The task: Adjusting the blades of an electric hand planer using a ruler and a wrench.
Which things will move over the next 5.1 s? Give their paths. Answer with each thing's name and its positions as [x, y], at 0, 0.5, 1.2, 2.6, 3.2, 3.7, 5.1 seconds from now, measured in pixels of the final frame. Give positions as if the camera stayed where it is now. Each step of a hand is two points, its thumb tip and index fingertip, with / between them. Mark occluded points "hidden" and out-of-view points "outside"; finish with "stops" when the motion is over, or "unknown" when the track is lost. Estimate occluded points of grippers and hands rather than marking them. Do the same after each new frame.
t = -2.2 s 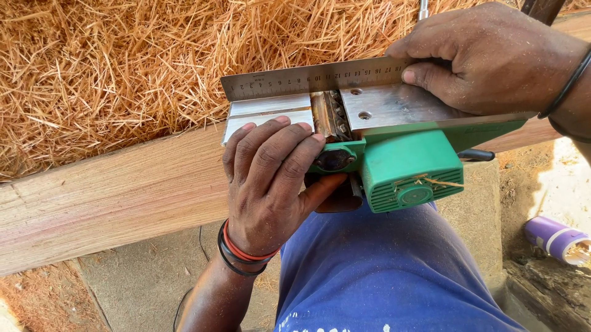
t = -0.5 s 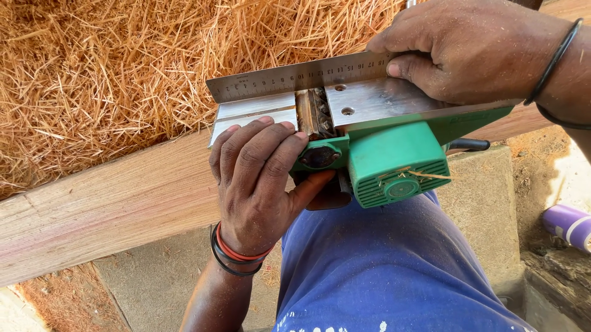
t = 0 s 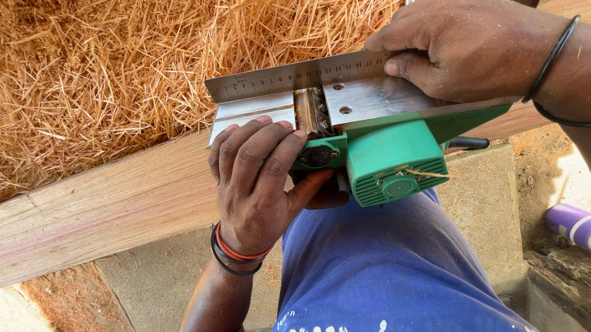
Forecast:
steel ruler: [310, 74] [310, 72] [317, 102] [316, 104] [318, 102] [321, 100] [312, 104]
green electric hand planer: [353, 133] [353, 132] [343, 136] [337, 138] stops
left hand: [324, 168]/[302, 134] [325, 168]/[301, 138] [320, 168]/[297, 131] [319, 173]/[296, 133] [315, 171]/[292, 135] [313, 172]/[293, 133] [318, 171]/[297, 134]
right hand: [392, 69]/[374, 51] [391, 69]/[373, 52] [417, 97]/[401, 72] [413, 96]/[396, 71] [411, 96]/[395, 71] [416, 94]/[398, 71] [409, 97]/[393, 72]

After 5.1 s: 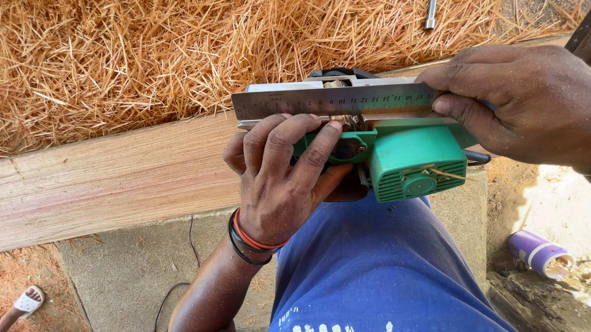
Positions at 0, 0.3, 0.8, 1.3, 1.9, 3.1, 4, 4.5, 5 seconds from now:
steel ruler: [342, 101] [342, 101] [341, 99] [355, 97] [351, 99] [346, 103] stops

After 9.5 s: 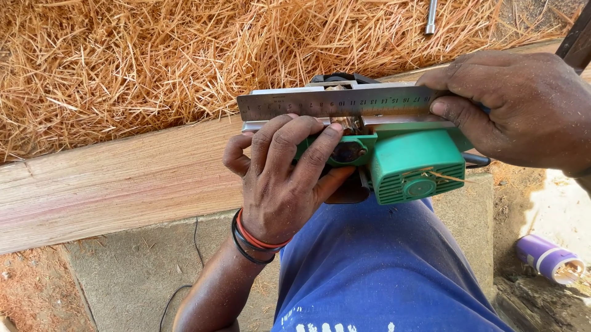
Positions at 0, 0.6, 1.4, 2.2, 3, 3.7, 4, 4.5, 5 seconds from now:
steel ruler: [342, 102] [342, 103] [341, 105] [340, 106] [345, 65] [342, 72] stops
left hand: [346, 169]/[338, 128] [346, 168]/[338, 128] [343, 159]/[335, 136] [338, 151]/[336, 139] [349, 164]/[332, 135] stops
right hand: [439, 108]/[424, 81] [438, 108]/[424, 82] [434, 112]/[419, 86] [435, 112]/[419, 87] [434, 75]/[424, 49] [424, 78]/[415, 56] stops

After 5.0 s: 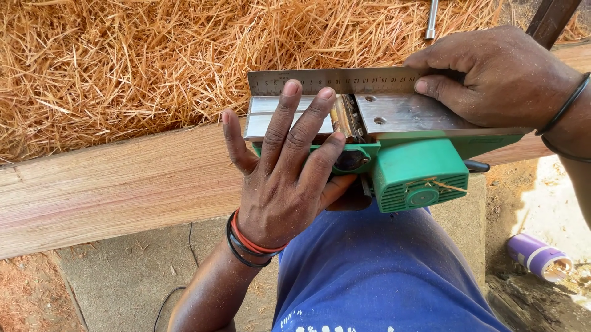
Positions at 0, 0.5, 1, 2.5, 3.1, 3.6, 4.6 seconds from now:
steel ruler: [342, 81] [342, 82] [342, 83] [345, 83] [339, 84] [345, 74] [442, 131]
green electric hand planer: [379, 144] [379, 144] [380, 145] [379, 145] [378, 146] [376, 146] [416, 129]
left hand: [351, 172]/[337, 141] [351, 170]/[338, 142] [351, 171]/[338, 143] [340, 167]/[340, 142] [351, 172]/[340, 142] [355, 171]/[335, 144] [374, 92]/[375, 91]
right hand: [422, 89]/[413, 65] [423, 90]/[413, 69] [423, 90]/[413, 70] [424, 89]/[416, 69] [420, 92]/[411, 70] [429, 85]/[420, 61] [497, 150]/[479, 124]

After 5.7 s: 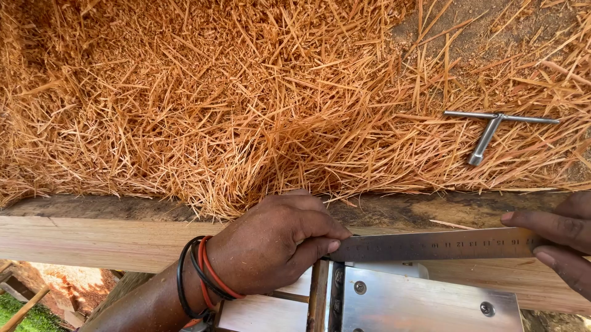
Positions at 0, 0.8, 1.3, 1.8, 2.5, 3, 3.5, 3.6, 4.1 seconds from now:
steel ruler: [443, 245] [448, 244] [449, 244] [451, 251] [444, 242] [439, 241] [434, 240] [435, 240] [547, 89]
left hand: [335, 249]/[343, 242] [336, 253]/[342, 247] [339, 254]/[342, 248] [337, 261]/[341, 253] [332, 256]/[338, 249] [331, 257]/[337, 247] [329, 257]/[334, 250] [329, 258]/[332, 250] outside/[282, 272]
right hand: [538, 251]/[513, 215] [544, 237]/[521, 208] [541, 234]/[523, 210] [540, 236]/[522, 211] [546, 231]/[515, 206] [536, 232]/[501, 206] [526, 237]/[486, 205] [527, 239]/[489, 203] outside

